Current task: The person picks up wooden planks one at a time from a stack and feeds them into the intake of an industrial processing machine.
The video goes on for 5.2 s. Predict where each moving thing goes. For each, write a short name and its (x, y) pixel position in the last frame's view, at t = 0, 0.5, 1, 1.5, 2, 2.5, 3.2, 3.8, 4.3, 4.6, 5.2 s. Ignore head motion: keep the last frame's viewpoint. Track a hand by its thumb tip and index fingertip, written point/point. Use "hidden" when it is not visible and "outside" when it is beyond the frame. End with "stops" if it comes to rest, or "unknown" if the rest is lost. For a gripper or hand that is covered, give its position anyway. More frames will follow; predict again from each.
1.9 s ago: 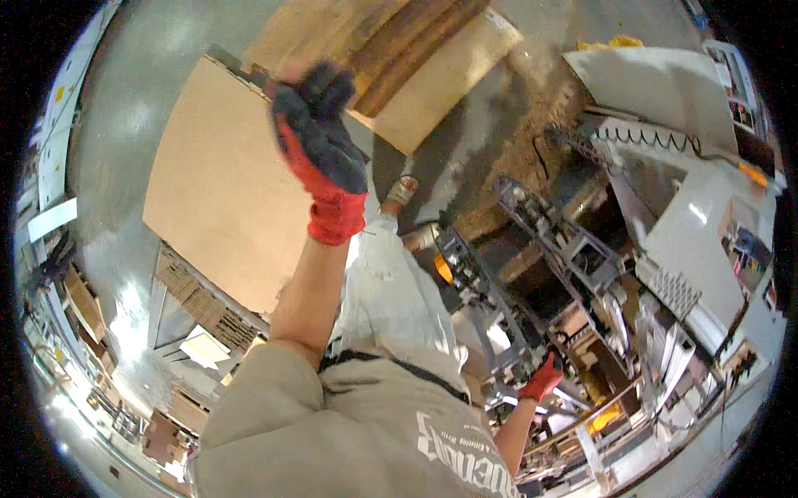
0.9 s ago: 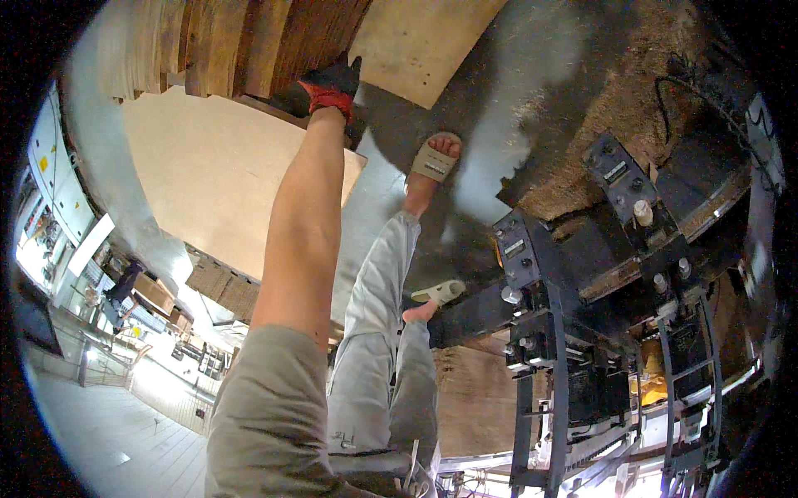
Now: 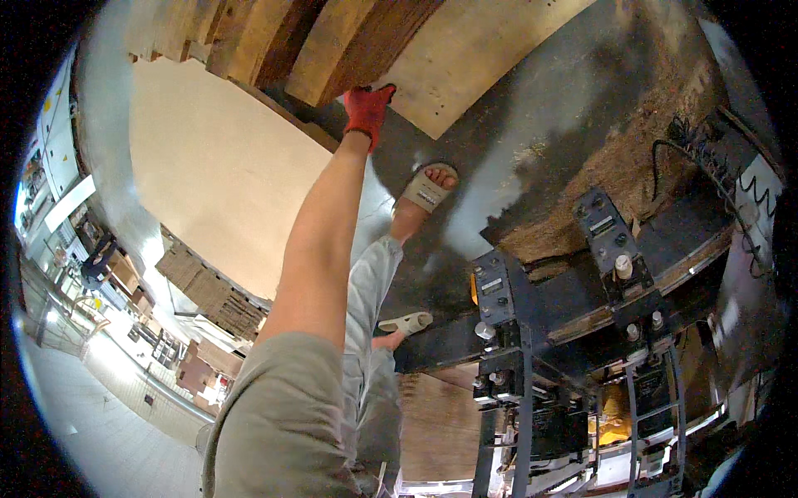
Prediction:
long brown wooden plank: (349, 35) (338, 89) (359, 142) (385, 118) hidden hidden hidden outside outside outside outside
left hand: (381, 86)/(377, 74) (401, 66)/(373, 57) (410, 118)/(395, 108) (416, 175)/(405, 164) (431, 101)/(374, 59) (506, 280)/(462, 189) outside (629, 487)/(627, 471) (658, 444)/(655, 433) (665, 458)/(664, 440) (648, 470)/(647, 453)
right hand: outside outside outside outside outside outside outside (456, 493)/outside (459, 489)/(464, 482) (463, 491)/(468, 491) (448, 493)/(462, 497)

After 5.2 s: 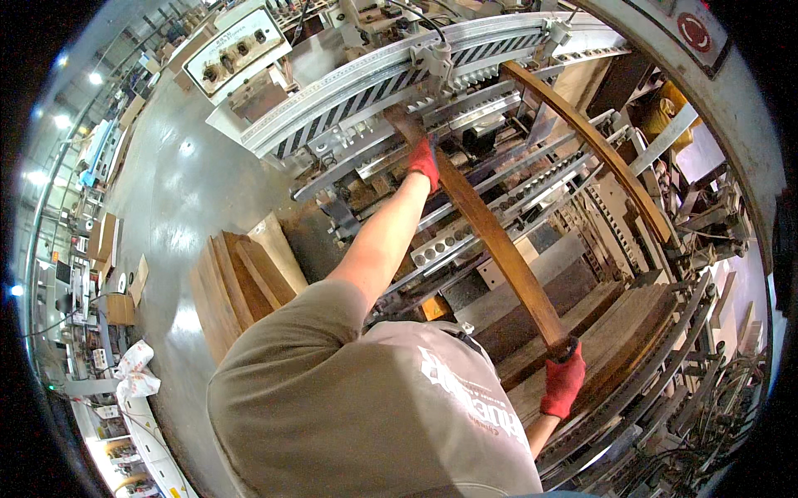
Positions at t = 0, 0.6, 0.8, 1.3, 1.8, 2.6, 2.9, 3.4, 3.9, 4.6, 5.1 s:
long brown wooden plank: (491, 232) (485, 231) (482, 231) (490, 237) (485, 231) (477, 220) (484, 221) (476, 210) stops
right hand: (550, 360)/(574, 339) (546, 357)/(571, 336) (546, 359)/(570, 337) (551, 357)/(570, 340) (550, 356)/(568, 341) (550, 356)/(570, 342) (554, 351)/(570, 342) (553, 344)/(565, 342) (553, 350)/(558, 354) (551, 347)/(568, 339) (554, 349)/(580, 337)

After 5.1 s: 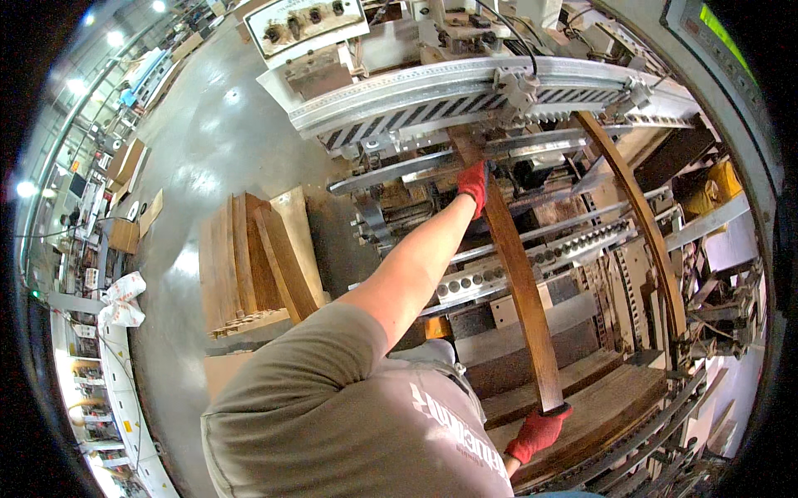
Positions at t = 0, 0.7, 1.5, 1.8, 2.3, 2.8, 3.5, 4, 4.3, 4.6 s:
long brown wooden plank: (514, 259) (512, 265) (512, 262) (510, 261) (509, 263) (514, 270) (498, 280) (523, 271) (511, 263) (512, 264)
left hand: (472, 154)/(480, 162) (475, 152)/(477, 160) (473, 156)/(481, 165) (474, 158)/(481, 168) (476, 160)/(482, 169) (473, 151)/(479, 164) (455, 160)/(455, 168) (488, 157)/(488, 170) (467, 152)/(470, 161) (476, 155)/(472, 166)
right hand: (545, 408)/(572, 404) (545, 404)/(564, 403) (544, 406)/(568, 404) (544, 412)/(564, 409) (544, 415)/(564, 412) (546, 402)/(570, 402) (533, 420)/(550, 415) (553, 415)/(570, 403) (542, 415)/(567, 392) (532, 418)/(564, 403)

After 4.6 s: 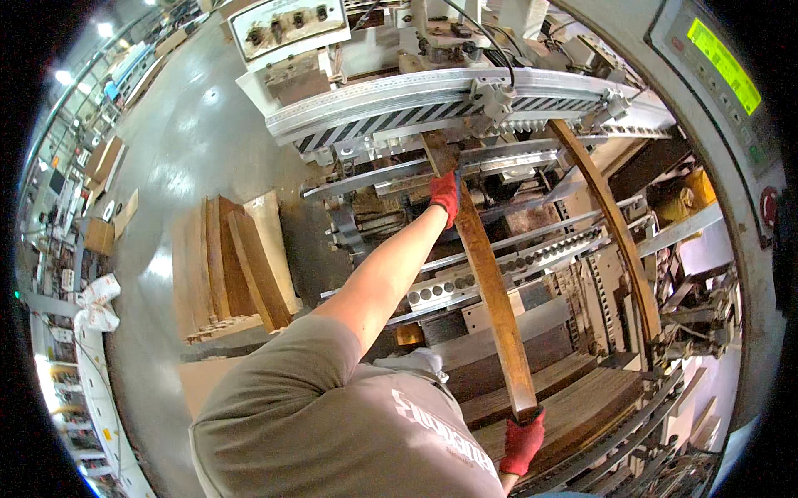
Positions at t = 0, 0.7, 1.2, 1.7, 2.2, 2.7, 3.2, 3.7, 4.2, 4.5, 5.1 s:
long brown wooden plank: (487, 274) (486, 272) (479, 260) (484, 246) (480, 242) (486, 254) (480, 251) (483, 253) (482, 257) (484, 260) (490, 299)
left hand: (457, 166)/(453, 176) (461, 170)/(456, 184) (454, 167)/(451, 175) (478, 175)/(463, 182) (470, 172)/(457, 182) (478, 178)/(463, 188) (467, 179)/(451, 188) (466, 178)/(450, 186) (468, 180)/(453, 185) (463, 176)/(448, 185) (458, 160)/(448, 160)
right hand: (506, 424)/(538, 409) (511, 424)/(542, 412) (513, 414)/(529, 408) (518, 404)/(532, 401) (522, 384)/(537, 378) (520, 387)/(536, 380) (523, 387)/(540, 378) (527, 386)/(544, 377) (526, 391)/(545, 382) (526, 396)/(545, 387) (517, 408)/(533, 403)

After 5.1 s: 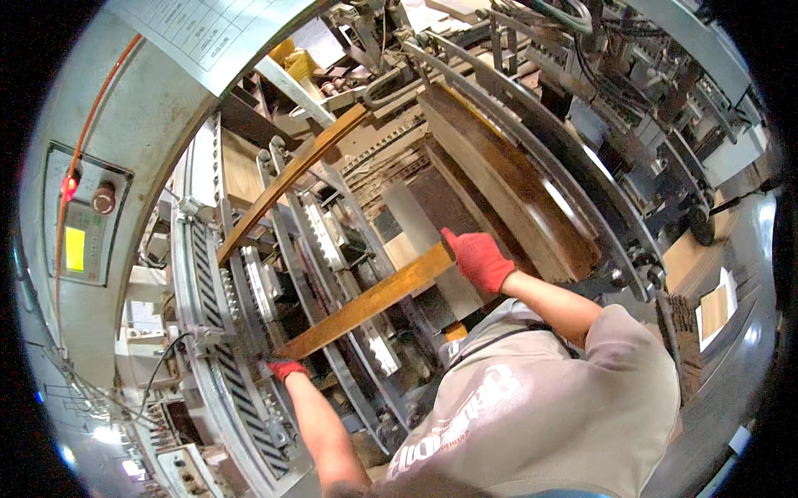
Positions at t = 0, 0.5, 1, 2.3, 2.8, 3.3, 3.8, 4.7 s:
long brown wooden plank: (372, 303) (362, 308) (345, 309) (333, 314) (304, 326) (283, 334) (333, 313) (337, 306)
left hand: (274, 345)/(279, 351) (347, 356)/(316, 367) (401, 352)/(362, 351) (367, 295)/(368, 277) (331, 301)/(269, 292) (257, 360)/(256, 361) (280, 328)/(295, 337) (292, 324)/(295, 337)
right hand: (461, 251)/(451, 236) (461, 252)/(464, 223) (467, 231)/(465, 234) (463, 225)/(459, 226) (506, 211)/(485, 184) (469, 275)/(448, 244) (447, 259)/(427, 239) (452, 213)/(451, 207)

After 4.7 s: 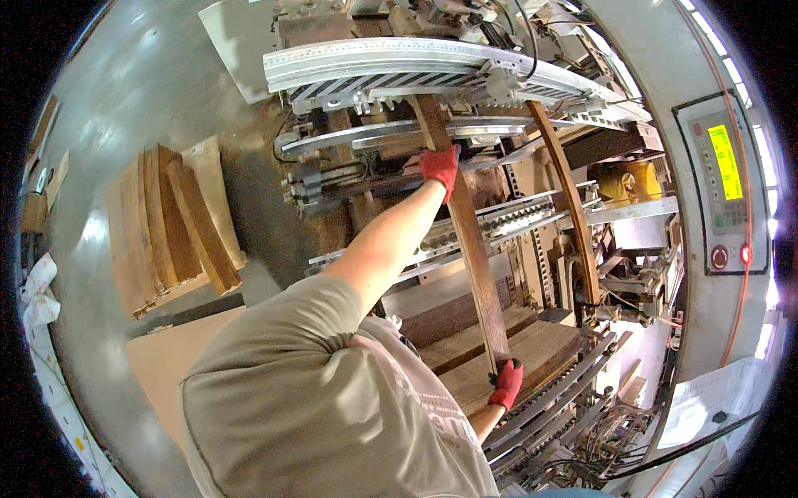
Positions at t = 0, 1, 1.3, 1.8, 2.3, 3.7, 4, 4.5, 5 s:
long brown wooden plank: (469, 234) (470, 254) (465, 253) (467, 254) (468, 254) (467, 248) stops
left hand: (462, 170)/(444, 160) (467, 168)/(444, 162) (461, 165)/(442, 163) (459, 151)/(452, 163) (467, 156)/(454, 162) (460, 154)/(445, 155) stops
right hand: (506, 368)/(506, 365) (477, 383)/(503, 380) (476, 382)/(499, 380) (481, 375)/(502, 372) stops

